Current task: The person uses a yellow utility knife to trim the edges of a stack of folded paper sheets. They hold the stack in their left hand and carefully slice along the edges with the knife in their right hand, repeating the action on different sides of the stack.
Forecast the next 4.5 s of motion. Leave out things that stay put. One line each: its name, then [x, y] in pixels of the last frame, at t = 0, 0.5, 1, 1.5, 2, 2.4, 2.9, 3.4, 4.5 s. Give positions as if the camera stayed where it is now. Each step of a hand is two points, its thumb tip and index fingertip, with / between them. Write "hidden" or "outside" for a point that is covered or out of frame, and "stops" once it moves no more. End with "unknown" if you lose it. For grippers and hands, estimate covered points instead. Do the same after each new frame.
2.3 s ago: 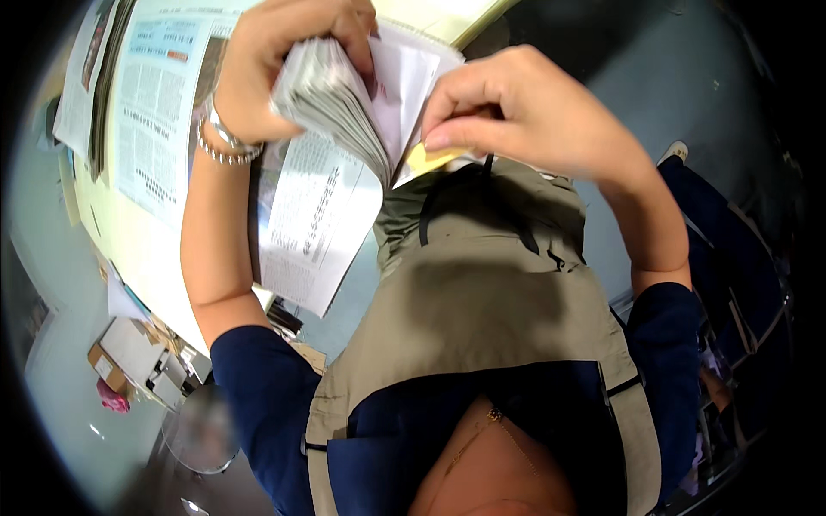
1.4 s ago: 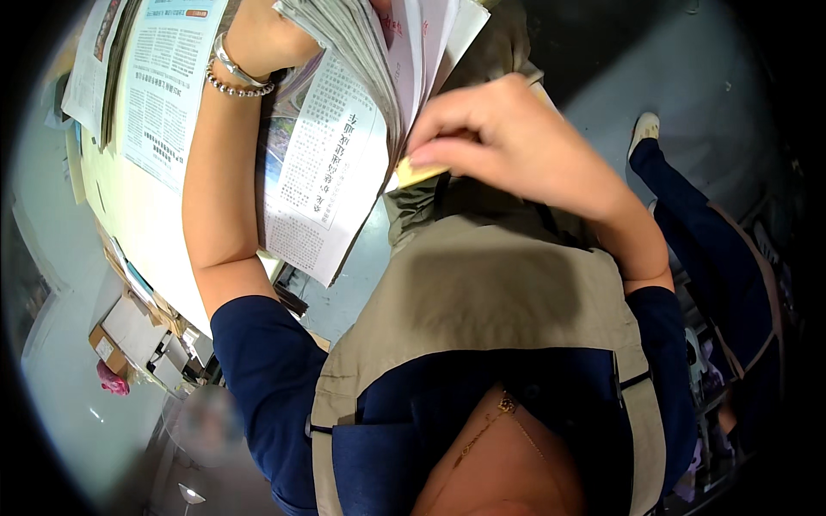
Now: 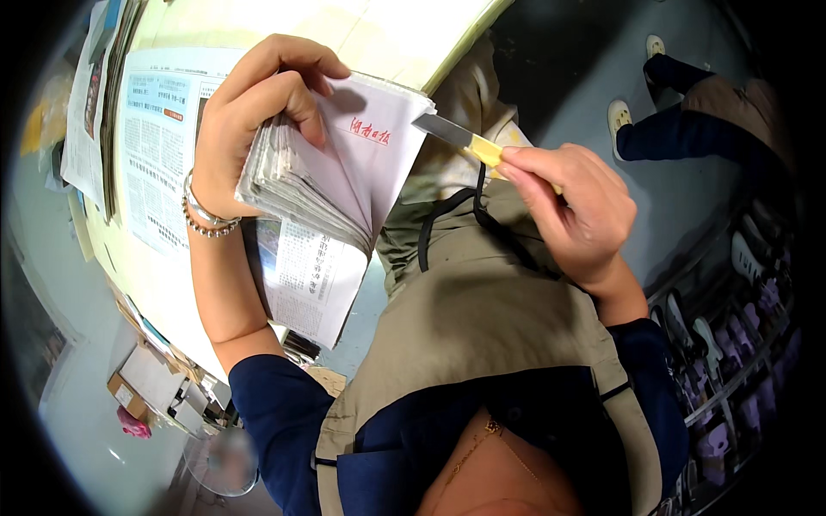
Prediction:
yellow utility knife: [485, 151] [490, 154] [469, 151] [519, 147] [518, 118] [490, 103] [477, 80] [398, 56] [491, 71]
left hand: [340, 156]/[298, 130] [336, 173]/[304, 124] [344, 158]/[297, 135] [339, 154]/[309, 131] [337, 148]/[310, 130] [334, 156]/[309, 134] [337, 152]/[309, 132] [336, 152]/[307, 130] [350, 161]/[327, 124]
right hand: [502, 170]/[514, 154] [502, 171]/[516, 155] [487, 171]/[498, 153] [527, 167]/[549, 141] [543, 124]/[544, 107] [517, 105]/[512, 92] [515, 82]/[499, 64] [400, 123]/[406, 108] [525, 49]/[499, 54]

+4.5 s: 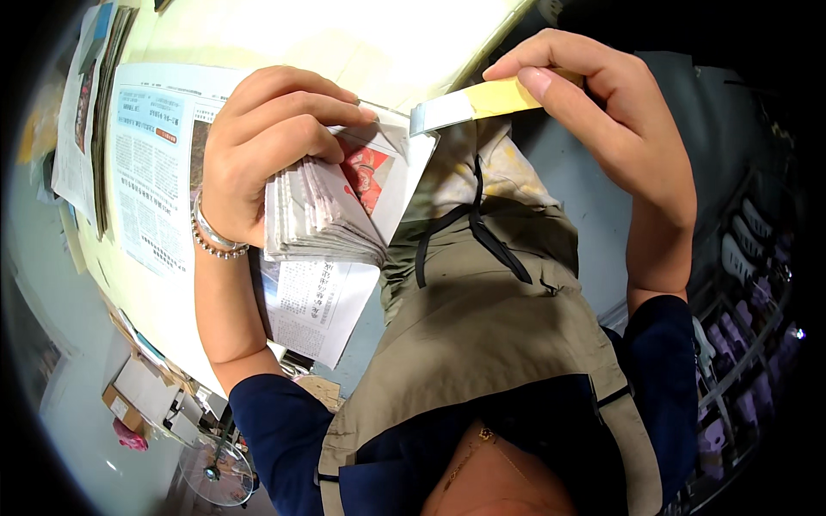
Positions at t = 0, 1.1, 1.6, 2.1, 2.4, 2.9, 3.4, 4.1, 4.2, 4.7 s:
yellow utility knife: [493, 98] [438, 172] [361, 344] [518, 153] [466, 172] [482, 170] [465, 72] [418, 71] [450, 101] [476, 86]
left hand: [350, 190]/[326, 151] [354, 158]/[318, 146] [311, 133]/[287, 125] [325, 185]/[317, 124] [337, 169]/[285, 159] [343, 168]/[293, 166] [346, 194]/[304, 165] [334, 192]/[307, 166] [332, 189]/[312, 163] [327, 169]/[347, 141]
right hand: [530, 77]/[501, 79] [452, 151]/[433, 154] [365, 339]/[361, 330] [543, 164]/[530, 140] [497, 181]/[485, 159] [507, 177]/[497, 151] [429, 183]/[425, 128] [393, 154]/[410, 126] [469, 112]/[456, 76] [472, 54]/[460, 72]

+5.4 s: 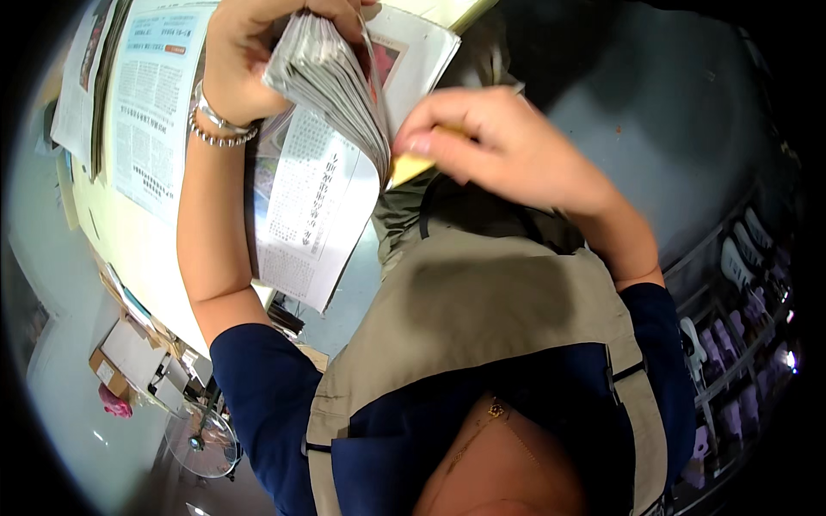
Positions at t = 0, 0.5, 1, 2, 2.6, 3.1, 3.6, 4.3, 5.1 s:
yellow utility knife: [412, 166] [441, 233] [469, 104] [397, 122] [400, 116] outside outside [515, 10] [475, 43]
stack of folded newspaper sheets: [329, 155] [329, 143] [330, 143] [332, 138] [333, 141] [334, 139] [321, 145] [334, 146] [330, 146]
left hand: [354, 55]/[329, 35] [316, 16]/[311, 16] [350, 54]/[317, 46] [345, 97]/[302, 59] [350, 95]/[304, 59] [347, 88]/[306, 60] [345, 94]/[309, 61] [349, 99]/[319, 65] [364, 59]/[334, 43]
right hand: [406, 152]/[406, 153] [453, 226]/[442, 224] [497, 118]/[490, 93] [403, 125]/[396, 62] [410, 122]/[419, 88] [489, 70]/[478, 33] [392, 67]/[420, 61] outside [482, 8]/[466, 26]

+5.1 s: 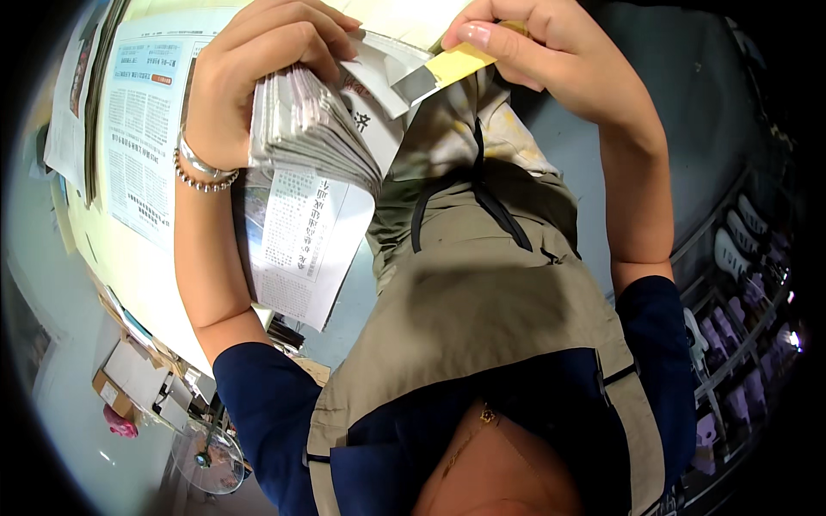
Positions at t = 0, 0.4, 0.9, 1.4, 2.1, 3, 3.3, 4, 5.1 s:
yellow utility knife: [454, 64] [446, 70] [371, 253] [565, 126] [415, 177] [374, 172] [386, 178] [493, 51] [500, 81]
stack of folded newspaper sheets: [318, 178] [318, 183] [304, 189] [310, 185] [319, 173] stops
left hand: [345, 89]/[315, 74] [355, 92]/[326, 71] [275, 88]/[269, 69] [307, 102]/[277, 85] [342, 107]/[294, 87] [335, 121]/[299, 89] [332, 116]/[300, 92] [340, 119]/[309, 95] [341, 118]/[311, 100]
right hand: [460, 28]/[445, 46] [446, 37]/[437, 57] [355, 264]/[360, 256] [547, 135]/[519, 150] [431, 172]/[445, 106] [397, 165]/[437, 153] [416, 168]/[438, 153] [543, 61]/[502, 33] [557, 82]/[511, 66]

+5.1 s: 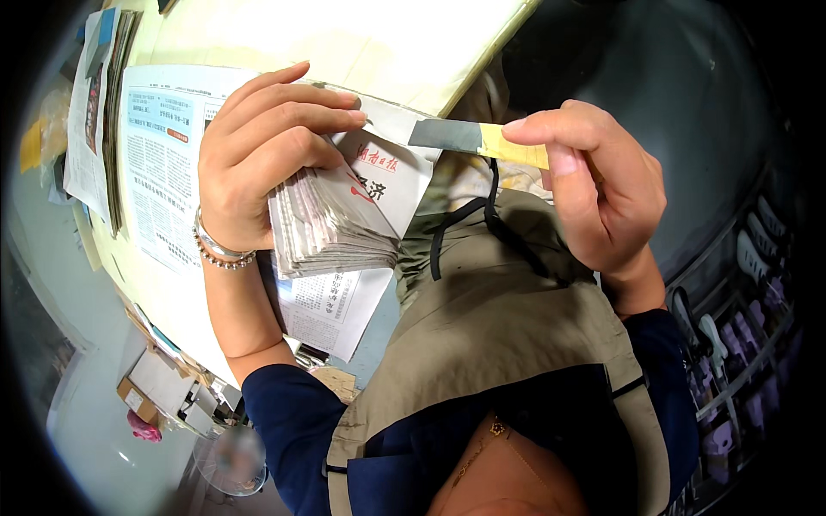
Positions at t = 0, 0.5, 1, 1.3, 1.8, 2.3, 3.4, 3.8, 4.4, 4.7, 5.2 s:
yellow utility knife: [502, 143] [496, 148] [498, 148] [496, 149] [496, 150] [497, 152] [462, 105] [438, 191] [423, 308] [515, 149] [493, 162]
right hand: [559, 140]/[513, 128] [556, 151]/[510, 135] [559, 153]/[511, 136] [559, 153]/[507, 137] [559, 156]/[508, 142] [560, 156]/[510, 143] [476, 80]/[453, 96] [446, 182]/[426, 185] [437, 309]/[420, 300] [536, 173]/[526, 151] [514, 186]/[503, 161]

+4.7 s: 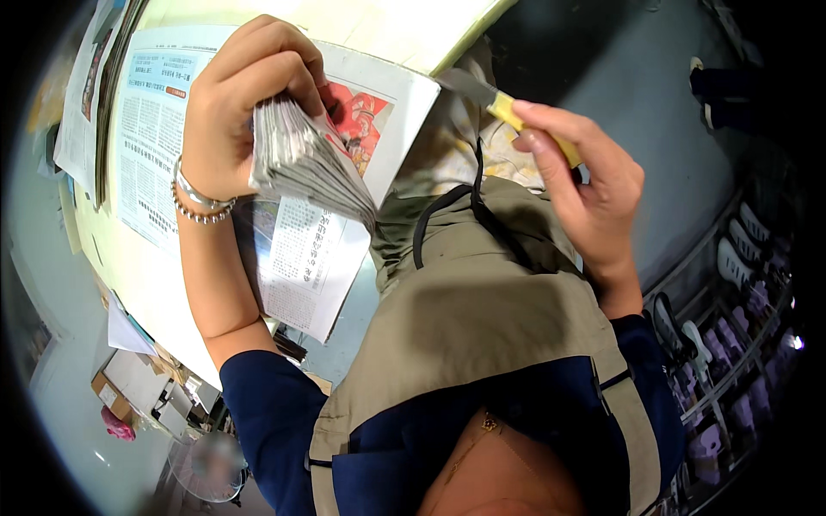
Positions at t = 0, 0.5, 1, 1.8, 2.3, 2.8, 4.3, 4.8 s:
yellow utility knife: [507, 111] [487, 124] [510, 104] [517, 107] [434, 48] [428, 55] [474, 64] [387, 246]
stack of folded newspaper sheets: [320, 193] [326, 186] [331, 185] [329, 184] [327, 184] [330, 186] [335, 186] [317, 195]
left hand: [335, 135]/[297, 105] [341, 131]/[308, 111] [349, 128]/[318, 108] [347, 128]/[316, 111] [347, 131]/[318, 111] [350, 129]/[322, 109] [362, 118]/[349, 91] [348, 76]/[311, 79]
right hand: [527, 136]/[518, 111] [506, 150]/[496, 119] [528, 127]/[522, 95] [542, 118]/[526, 89] [412, 105]/[422, 97] [402, 111]/[417, 104] [470, 44]/[465, 57] [359, 270]/[362, 259]

